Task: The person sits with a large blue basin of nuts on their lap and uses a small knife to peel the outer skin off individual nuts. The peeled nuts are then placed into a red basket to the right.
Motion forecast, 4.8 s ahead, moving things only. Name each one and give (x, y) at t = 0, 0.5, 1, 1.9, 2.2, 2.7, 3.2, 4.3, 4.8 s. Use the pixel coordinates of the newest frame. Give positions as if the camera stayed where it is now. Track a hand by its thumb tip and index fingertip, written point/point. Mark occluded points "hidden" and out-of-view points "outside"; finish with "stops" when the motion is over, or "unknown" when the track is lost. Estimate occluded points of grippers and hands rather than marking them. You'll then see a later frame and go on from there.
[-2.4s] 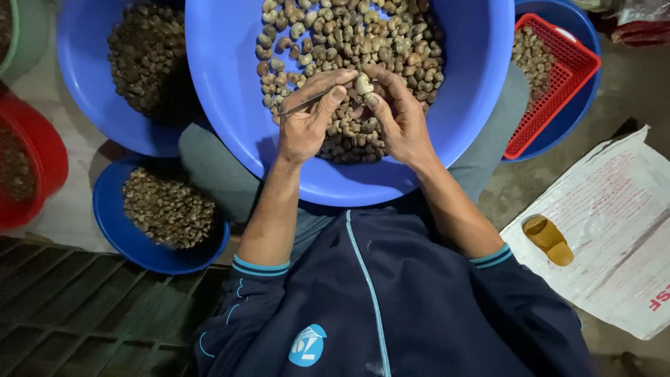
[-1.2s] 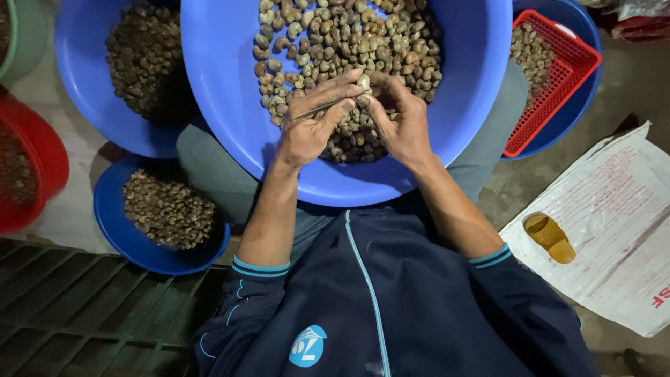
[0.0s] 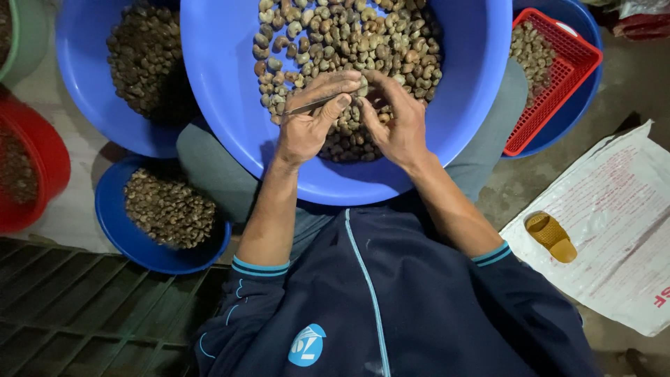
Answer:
small dark knife: (314, 104) (311, 102) (313, 108) (311, 108) (312, 109) (312, 106) (308, 89) (304, 93) (313, 109)
pale cashew nut: (361, 86) (362, 89) (365, 84) (369, 86) (371, 82) (366, 87) (547, 70) hidden hidden
left hand: (349, 103)/(354, 87) (347, 99)/(352, 82) (351, 107)/(357, 90) (348, 106)/(354, 88) (348, 109)/(352, 90) (347, 105)/(353, 86) (330, 83)/(336, 67) (326, 87)/(328, 70) (350, 105)/(352, 91)
right hand: (362, 100)/(368, 72) (361, 103)/(367, 72) (366, 101)/(369, 69) (370, 100)/(376, 69) (373, 96)/(374, 65) (368, 99)/(367, 69) (537, 79)/(567, 57) (370, 105)/(370, 91) (363, 97)/(364, 70)

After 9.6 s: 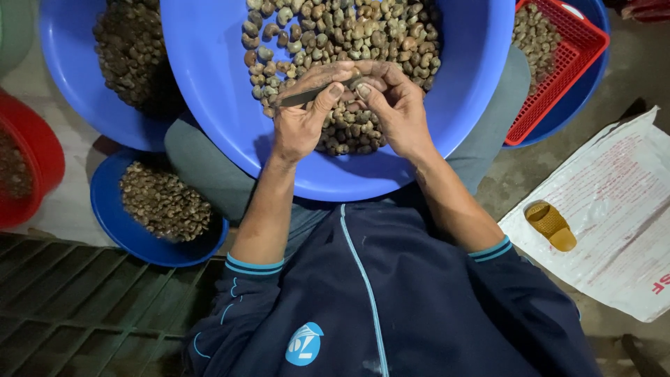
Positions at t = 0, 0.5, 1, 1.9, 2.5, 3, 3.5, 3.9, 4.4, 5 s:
small dark knife: (308, 96) (303, 101) (305, 90) (290, 80) (291, 81) (300, 94) (304, 96) (304, 100) stops
brown cashew nut: (356, 80) (357, 77) (439, 79) hidden hidden hidden hidden hidden hidden hidden
left hand: (339, 91)/(346, 74) (338, 99)/(344, 83) (331, 81)/(338, 67) (314, 72)/(317, 56) (316, 76)/(316, 58) (331, 87)/(332, 69) (334, 92)/(342, 76) (337, 98)/(341, 83) stops
right hand: (361, 91)/(359, 65) (367, 88)/(360, 66) (445, 87)/(451, 58) (361, 96)/(359, 74) (347, 95)/(347, 82) (357, 80)/(347, 64) (351, 88)/(351, 57) (353, 89)/(351, 61) (350, 92)/(349, 63) (352, 93)/(353, 59)

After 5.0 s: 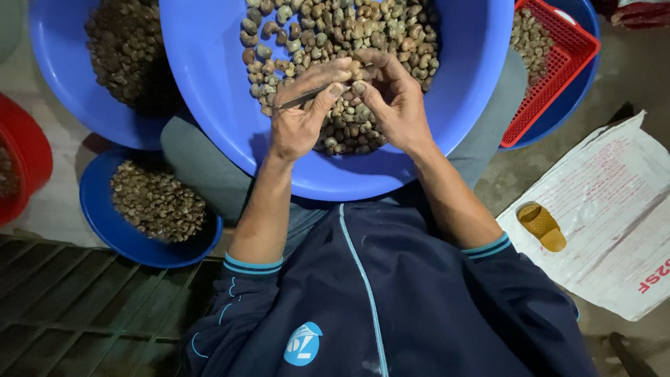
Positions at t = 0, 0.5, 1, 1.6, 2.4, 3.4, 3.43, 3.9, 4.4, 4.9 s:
small dark knife: (306, 97) (304, 98) (301, 98) (306, 95) (285, 84) (295, 100) (294, 99) (289, 95) (298, 104) (299, 107)
greyish cashew nut: hidden hidden hidden hidden hidden hidden hidden (347, 75) (341, 93) (342, 86)
left hand: (340, 94)/(345, 79) (339, 95)/(344, 79) (337, 94)/(342, 78) (343, 88)/(348, 72) (313, 78)/(315, 60) (313, 96)/(323, 91) (312, 96)/(322, 89) (310, 87)/(319, 76) (324, 92)/(334, 77) (325, 94)/(335, 81)
right hand: (357, 88)/(359, 54) (361, 87)/(357, 57) (370, 78)/(355, 57) (370, 88)/(360, 67) (566, 107)/(588, 91) (363, 59)/(364, 56) (363, 60)/(364, 56) (349, 83)/(349, 73) (345, 86)/(341, 73) (349, 90)/(347, 80)

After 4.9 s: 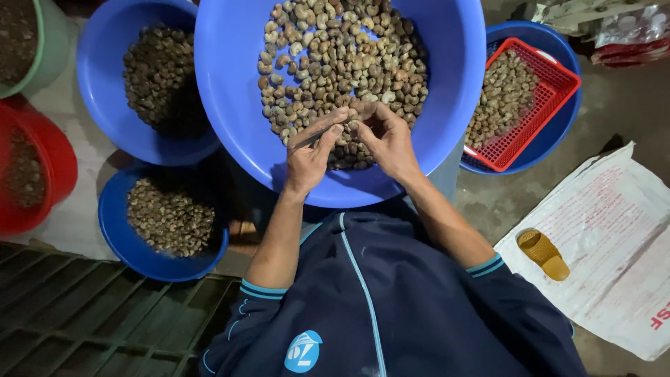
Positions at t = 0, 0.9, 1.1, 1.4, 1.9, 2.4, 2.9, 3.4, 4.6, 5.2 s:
small dark knife: (313, 137) (317, 137) (315, 138) (314, 139) (317, 139) (323, 136) (315, 132) (302, 100) (301, 113) (296, 114)
greyish cashew nut: (352, 118) (356, 117) (357, 119) (356, 120) (378, 117) hidden hidden hidden hidden hidden
left hand: (337, 126)/(346, 114) (340, 128)/(350, 117) (338, 127)/(348, 116) (335, 129)/(345, 118) (339, 129)/(347, 120) (344, 132)/(348, 119) (339, 128)/(342, 112) (326, 94)/(330, 82) (327, 104)/(328, 86) (326, 106)/(325, 88)
right hand: (358, 123)/(357, 114) (361, 124)/(360, 109) (362, 121)/(358, 106) (359, 125)/(358, 107) (377, 126)/(381, 110) (526, 132)/(549, 117) (531, 103)/(547, 83) (382, 128)/(375, 108) (350, 100)/(348, 83) (344, 108)/(342, 81)

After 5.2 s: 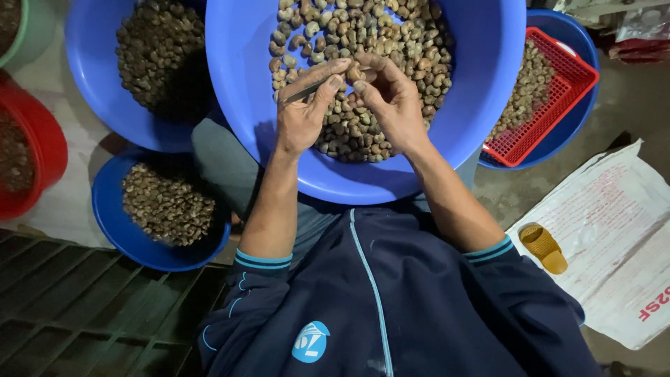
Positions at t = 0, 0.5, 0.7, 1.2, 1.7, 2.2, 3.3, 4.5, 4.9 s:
reddish-brown cashew nut: (353, 72) (358, 79) (358, 77) (359, 79) (356, 79) (360, 74) (360, 79) stops
left hand: (339, 84)/(341, 64) (343, 91)/(351, 78) (343, 93)/(351, 80) (346, 94)/(353, 81) (335, 84)/(340, 67) (340, 90)/(349, 78) (335, 91)/(343, 73) (342, 97)/(349, 78) (344, 99)/(351, 83)
right hand: (357, 87)/(356, 59) (352, 93)/(357, 61) (356, 90)/(360, 61) (356, 91)/(360, 61) (353, 98)/(357, 63) (359, 90)/(366, 66) (358, 90)/(363, 79) (371, 93)/(353, 82) (362, 97)/(350, 88)

